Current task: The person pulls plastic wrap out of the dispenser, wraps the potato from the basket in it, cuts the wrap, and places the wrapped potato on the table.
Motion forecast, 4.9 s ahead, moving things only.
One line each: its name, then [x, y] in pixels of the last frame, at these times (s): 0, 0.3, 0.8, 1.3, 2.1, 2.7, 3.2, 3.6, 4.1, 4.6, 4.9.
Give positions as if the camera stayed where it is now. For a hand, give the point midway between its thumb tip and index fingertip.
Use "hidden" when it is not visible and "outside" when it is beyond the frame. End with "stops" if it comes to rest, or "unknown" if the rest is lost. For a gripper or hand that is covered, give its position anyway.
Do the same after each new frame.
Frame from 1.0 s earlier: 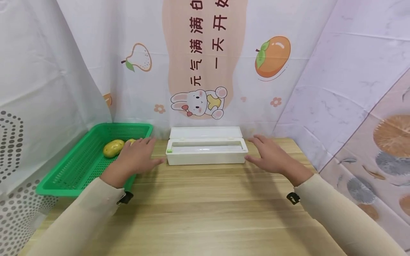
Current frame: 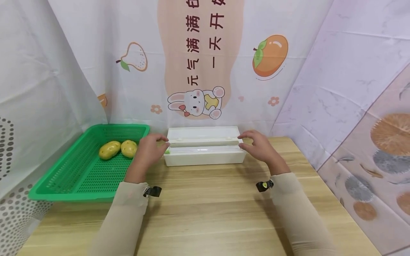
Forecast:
left hand: [166, 143] [166, 141] [171, 148] [172, 152] [172, 148] stops
right hand: [238, 142] [237, 142] [234, 146] [233, 150] [234, 146] [223, 150] [231, 145] [228, 148] [228, 143] stops

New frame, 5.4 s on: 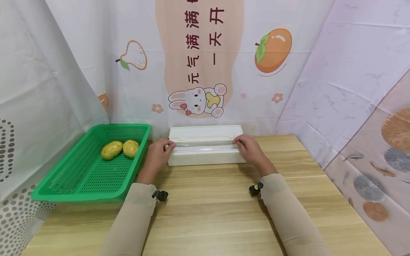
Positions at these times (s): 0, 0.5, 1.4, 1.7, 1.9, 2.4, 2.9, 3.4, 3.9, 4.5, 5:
clear plastic wrap: [205, 146] [205, 147] [205, 147] [205, 146] [205, 145] [206, 143] [206, 141] [207, 139] stops
left hand: [172, 145] [172, 146] [173, 144] [173, 144] [172, 144] [172, 140] [172, 138] [172, 134] [171, 132] [170, 130] [168, 134]
right hand: [234, 143] [232, 146] [232, 142] [234, 142] [235, 142] [237, 138] [238, 135] [238, 131] [240, 130] [242, 128] [242, 125]

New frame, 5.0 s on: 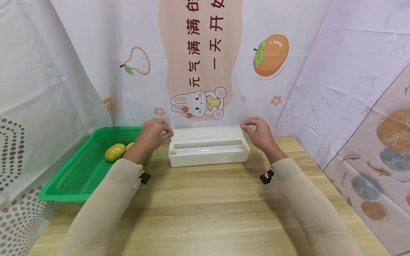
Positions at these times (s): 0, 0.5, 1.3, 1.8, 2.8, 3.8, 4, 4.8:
clear plastic wrap: [208, 139] [208, 136] [208, 132] [209, 130] [208, 124] [209, 120] [210, 118] [210, 115]
left hand: [170, 136] [169, 127] [167, 119] [167, 113] [163, 103] [161, 95] [161, 92] [156, 86]
right hand: [241, 127] [243, 123] [245, 116] [248, 113] [252, 101] [257, 92] [257, 90] [262, 83]

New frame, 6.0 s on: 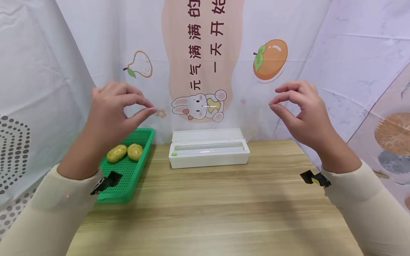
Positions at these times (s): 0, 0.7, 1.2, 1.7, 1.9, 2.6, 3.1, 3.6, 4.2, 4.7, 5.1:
clear plastic wrap: [211, 126] [211, 148] [212, 164] [213, 180] [213, 187] [211, 191] [211, 193] [211, 193] [210, 195] stops
left hand: [150, 110] [145, 149] [146, 184] [152, 210] [156, 216] [163, 226] [169, 226] [172, 227] [169, 236] [166, 227] [165, 224]
right hand: [274, 106] [280, 142] [282, 171] [278, 193] [275, 204] [260, 219] [256, 220] [254, 221] [249, 215] [247, 200] [240, 186]

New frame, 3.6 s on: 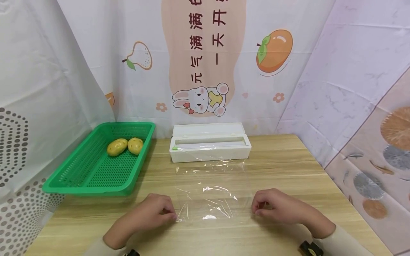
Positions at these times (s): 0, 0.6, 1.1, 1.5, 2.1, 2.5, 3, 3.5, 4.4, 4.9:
left hand: [173, 222] [170, 230] [167, 221] [166, 219] [167, 220] [168, 213] [155, 162] [137, 124] [132, 133] [135, 138]
right hand: [255, 216] [251, 210] [249, 195] [242, 181] [244, 188] stops

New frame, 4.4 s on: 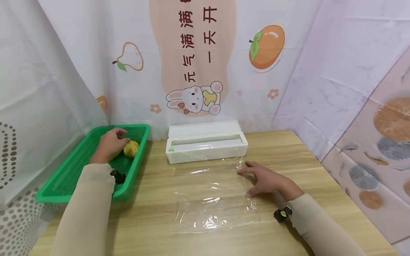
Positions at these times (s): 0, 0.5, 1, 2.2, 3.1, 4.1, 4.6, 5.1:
yellow potato: [131, 149] [131, 148] [131, 147] [131, 149] [129, 152] [122, 129] [125, 116] [129, 115]
left hand: [126, 136] [129, 141] [129, 146] [129, 149] [126, 157] [119, 126] [115, 109] [120, 110]

